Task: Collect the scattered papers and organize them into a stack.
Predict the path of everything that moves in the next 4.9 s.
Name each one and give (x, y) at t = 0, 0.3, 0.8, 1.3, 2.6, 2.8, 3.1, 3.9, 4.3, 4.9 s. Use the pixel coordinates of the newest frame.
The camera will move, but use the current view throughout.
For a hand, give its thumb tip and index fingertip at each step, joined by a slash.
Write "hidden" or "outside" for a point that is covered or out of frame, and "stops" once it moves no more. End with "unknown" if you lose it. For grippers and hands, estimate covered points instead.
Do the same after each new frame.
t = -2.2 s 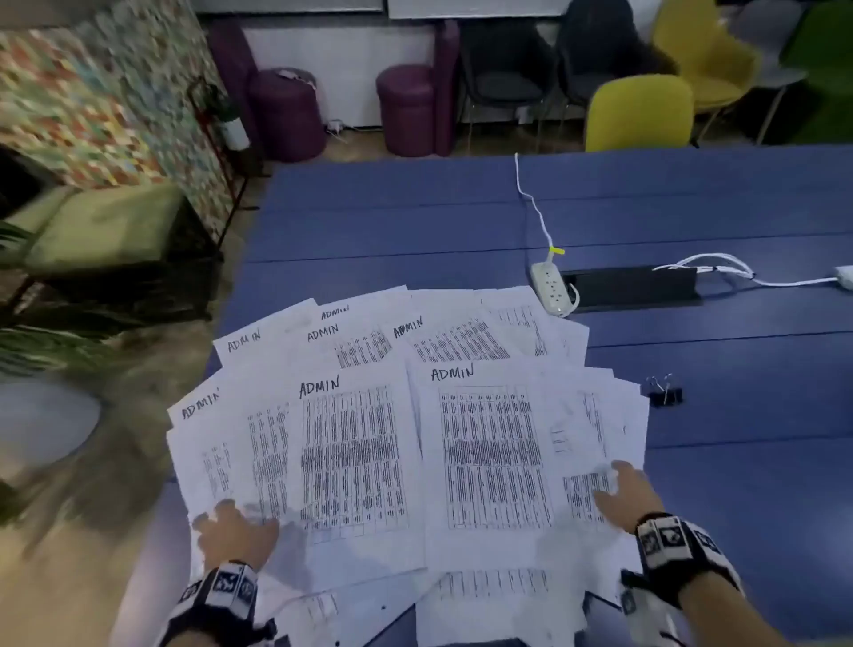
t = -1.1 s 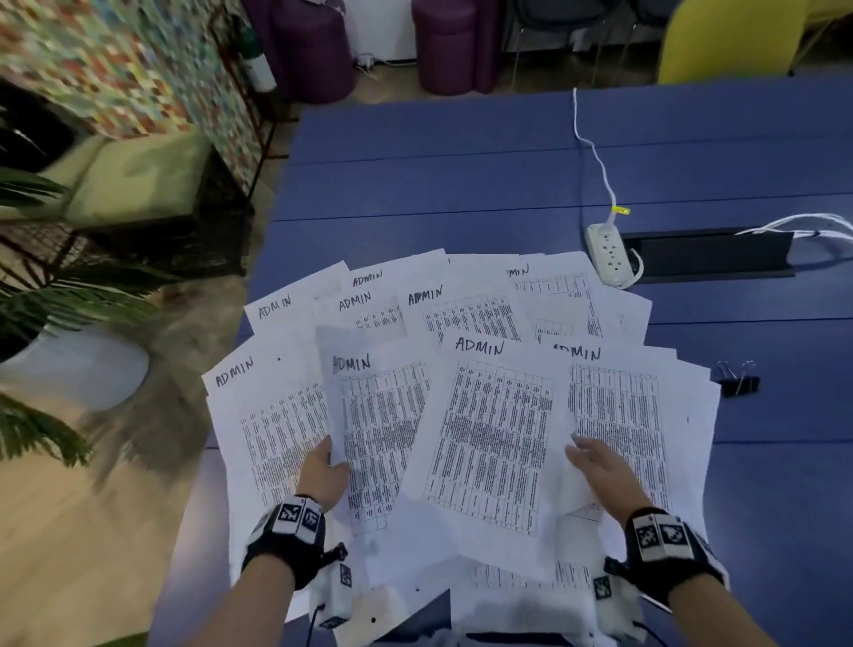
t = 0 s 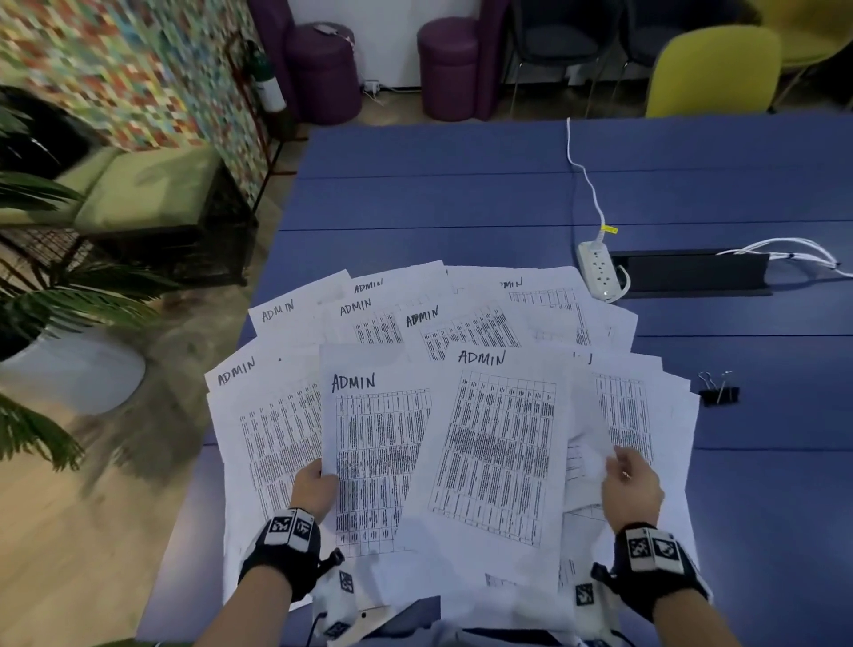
stack of printed papers: (460, 460) (452, 458) (456, 460) (467, 464) (457, 467) (459, 477) (457, 479) (429, 473) (441, 477) (428, 478)
bunch of ADMIN sheets: (640, 420) (640, 420) (640, 420) (640, 420) (640, 420) (640, 420) (633, 433) (646, 415) (618, 438) (703, 377)
left hand: (331, 480)/(341, 468) (336, 473)/(344, 471) (349, 463)/(349, 458) (372, 456)/(360, 450) (391, 438)/(357, 448) (396, 444)/(378, 449) (397, 448)/(379, 454) (367, 462)/(354, 461) (392, 469)/(371, 480) (361, 467)/(368, 473)
right hand: (617, 461)/(610, 457) (596, 469)/(584, 459) (646, 439)/(641, 432) (585, 449)/(587, 451) (553, 467)/(548, 462) (535, 506)/(541, 514) (646, 471)/(694, 468) (692, 463)/(684, 445) (607, 465)/(616, 457) (726, 422)/(716, 431)

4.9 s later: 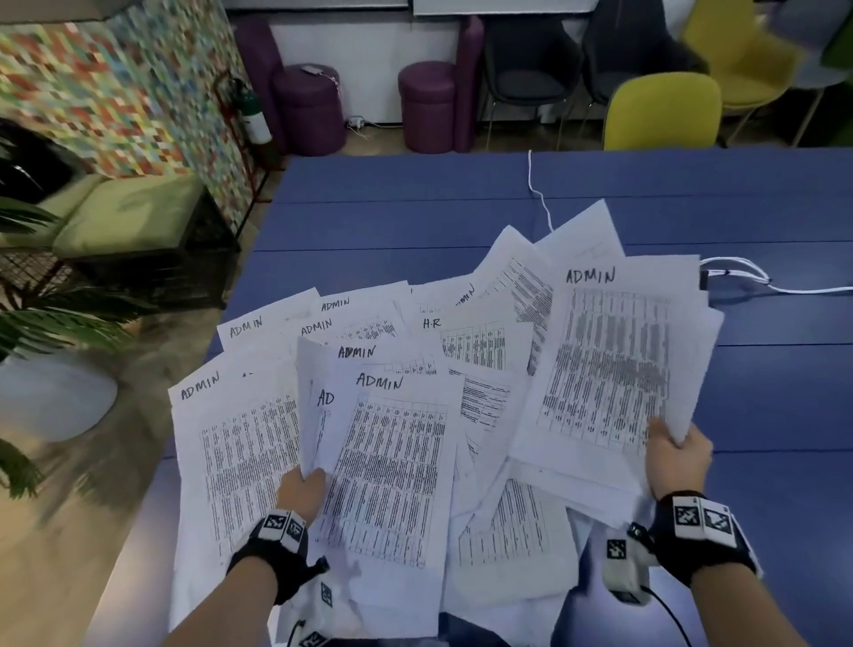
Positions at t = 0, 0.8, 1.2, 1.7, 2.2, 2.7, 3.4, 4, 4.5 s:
stack of printed papers: (386, 487) (409, 484) (420, 483) (425, 470) (409, 472) (402, 463) (402, 473) (428, 456) (444, 481)
bunch of ADMIN sheets: (606, 367) (653, 330) (486, 450) hidden hidden hidden hidden hidden hidden
left hand: (318, 476)/(324, 481) (342, 491)/(338, 487) (343, 466)/(330, 475) (319, 469)/(324, 473) (348, 463)/(333, 477) (324, 472)/(309, 481) (328, 444)/(312, 464) (366, 451)/(343, 438) (378, 453)/(371, 447)
right hand: (659, 422)/(652, 431) (649, 399)/(654, 397) (527, 479)/(534, 480) (498, 461)/(504, 452) (525, 424)/(534, 397) (556, 431)/(558, 434) (523, 478)/(532, 454) (537, 431)/(537, 456) (494, 505)/(521, 492)

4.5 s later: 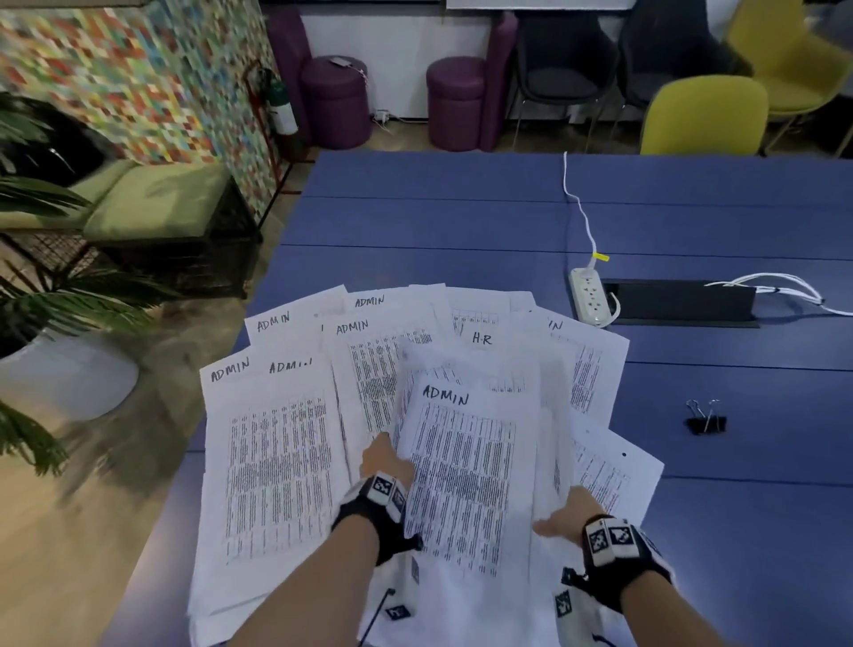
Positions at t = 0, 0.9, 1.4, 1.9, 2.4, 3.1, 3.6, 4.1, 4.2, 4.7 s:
stack of printed papers: (473, 494) (458, 502) (463, 501) (461, 496) (464, 494) (462, 570) (446, 511) (463, 477) (459, 471) (442, 422)
bunch of ADMIN sheets: (277, 474) (277, 466) (274, 459) (229, 393) (247, 222) (401, 299) hidden hidden hidden hidden
left hand: (406, 460)/(398, 454) (277, 486)/(227, 503) (230, 472)/(226, 457) (169, 408)/(181, 376) (204, 264)/(197, 229) (333, 313)/(327, 288) (380, 483)/(356, 457) (403, 436)/(381, 446) (415, 434)/(384, 435) (389, 385)/(347, 397)
right hand: (526, 523)/(553, 510) (520, 498)/(556, 513) (517, 496)/(548, 510) (524, 491)/(543, 503) (518, 494)/(542, 504) (549, 499)/(553, 506) (524, 475)/(556, 487) (552, 491)/(574, 480) (543, 484)/(561, 475) (484, 440)/(511, 433)

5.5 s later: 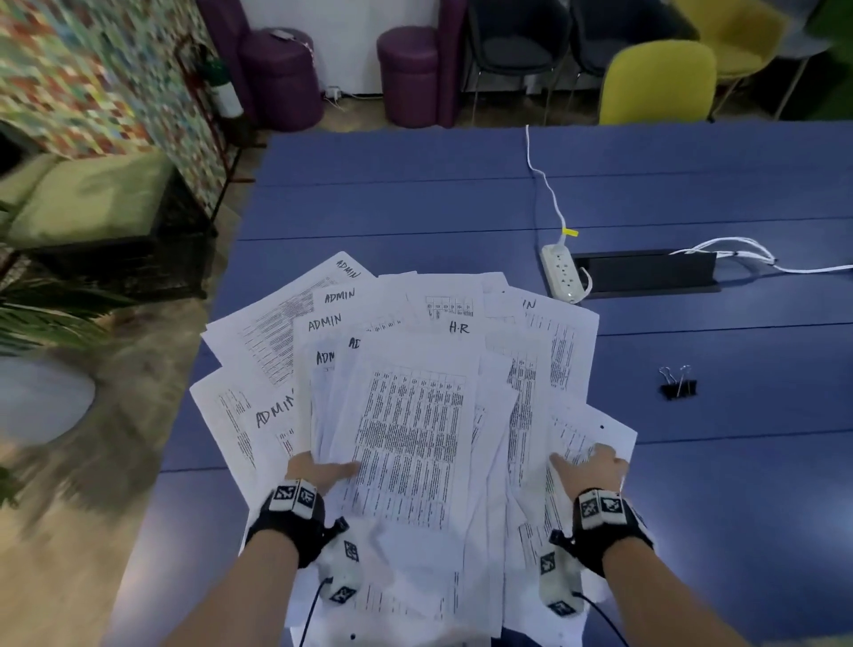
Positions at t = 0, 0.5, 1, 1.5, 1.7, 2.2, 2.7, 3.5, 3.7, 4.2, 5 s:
stack of printed papers: (413, 460) (413, 457) (410, 452) (383, 458) (379, 461) (351, 454) (448, 465) (419, 479) (432, 475) (435, 479) (498, 454)
bunch of ADMIN and HR sheets: (526, 400) (516, 386) (518, 384) (509, 413) (534, 396) (565, 373) (473, 447) hidden hidden hidden hidden
bunch of ADMIN sheets: hidden hidden hidden hidden hidden hidden hidden hidden hidden (332, 439) (360, 435)
left hand: (358, 462)/(304, 462) (340, 469)/(317, 471) (323, 469)/(319, 466) (309, 480)/(294, 480) (303, 482)/(295, 481) (284, 483)/(267, 461) (339, 461)/(330, 475) (354, 468)/(331, 459) (374, 461)/(349, 470) (370, 483)/(360, 446) (352, 467)/(273, 477)
right hand: (553, 460)/(595, 455) (525, 452)/(524, 451) (505, 423)/(536, 439) (560, 448)/(552, 444) (602, 430)/(592, 423) (625, 428)/(620, 423) (537, 457)/(540, 452) (476, 481)/(499, 445) (474, 458)/(531, 436) (464, 475)/(508, 450) (550, 476)/(574, 476)

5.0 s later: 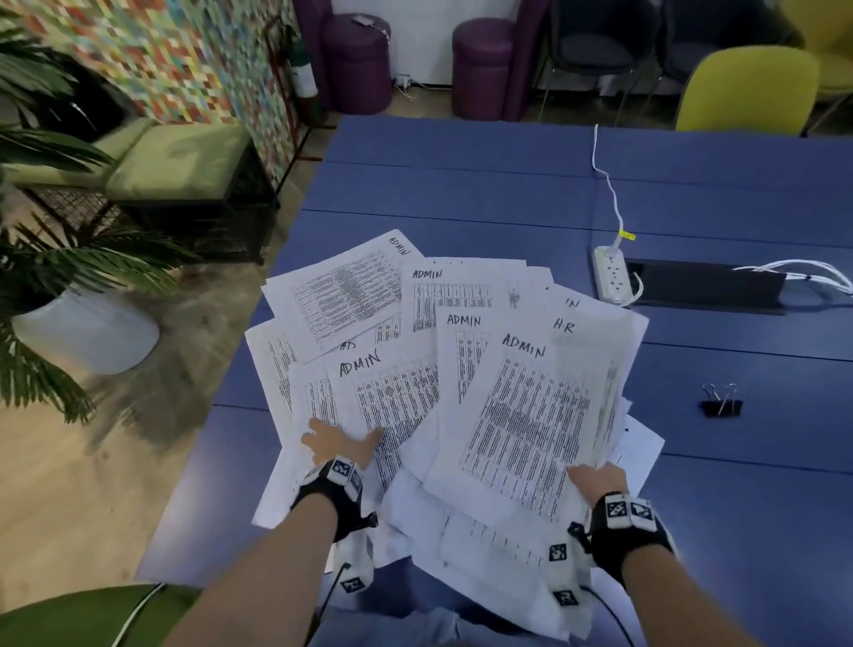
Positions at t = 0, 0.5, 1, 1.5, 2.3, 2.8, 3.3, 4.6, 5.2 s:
stack of printed papers: (522, 440) (522, 443) (520, 437) (521, 443) (501, 449) (526, 437) (530, 430) (505, 425) (492, 399)
bunch of ADMIN sheets: (393, 400) (395, 390) (394, 391) (404, 262) hidden hidden hidden hidden hidden
left hand: (383, 427)/(311, 423) (378, 416)/(361, 402) (346, 391)/(335, 380) (353, 296)/(349, 306) (409, 399)/(372, 405) (421, 386)/(396, 382) (421, 386)/(424, 384) (449, 471)/(424, 462) (410, 386)/(389, 395)
right hand: (572, 469)/(596, 474) (569, 473)/(604, 471) (570, 477)/(601, 474) (565, 475)/(583, 480) (557, 468)/(573, 463) (579, 471)/(596, 459) (572, 481)/(587, 476) (547, 474)/(574, 467) (554, 450)/(571, 444)

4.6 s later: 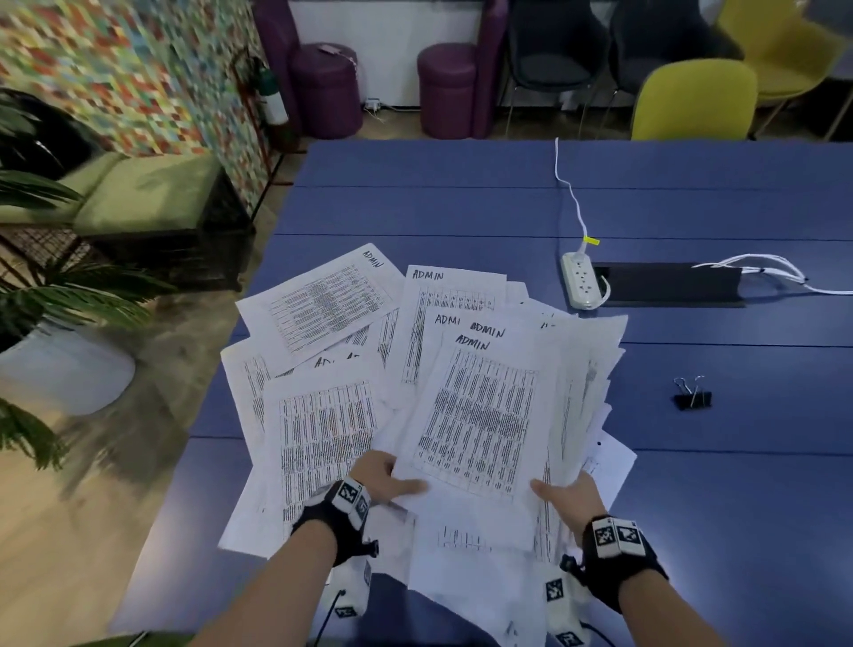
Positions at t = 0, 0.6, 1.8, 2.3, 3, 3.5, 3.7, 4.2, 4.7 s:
stack of printed papers: (486, 434) (470, 409) (397, 463) (398, 464) (454, 487) (446, 471) (427, 489) (426, 487) (435, 470)
bunch of hole-punched printed sheets: (610, 464) (610, 464) (534, 417) (629, 383) (494, 486) hidden hidden hidden hidden
left hand: (433, 485)/(408, 478) (386, 402)/(369, 413) (341, 484)/(329, 479) (339, 487)/(323, 479) (377, 447)/(325, 455) (365, 479)/(350, 461) (374, 449)/(340, 455) (367, 472)/(346, 468) (371, 465)/(360, 444)
right hand: (531, 479)/(557, 470) (533, 455)/(550, 447) (556, 467)/(557, 475) (682, 442)/(672, 423) (537, 491)/(563, 489) (555, 456)/(536, 442) (505, 489)/(489, 477) (486, 422)/(483, 410) (489, 447)/(536, 431)

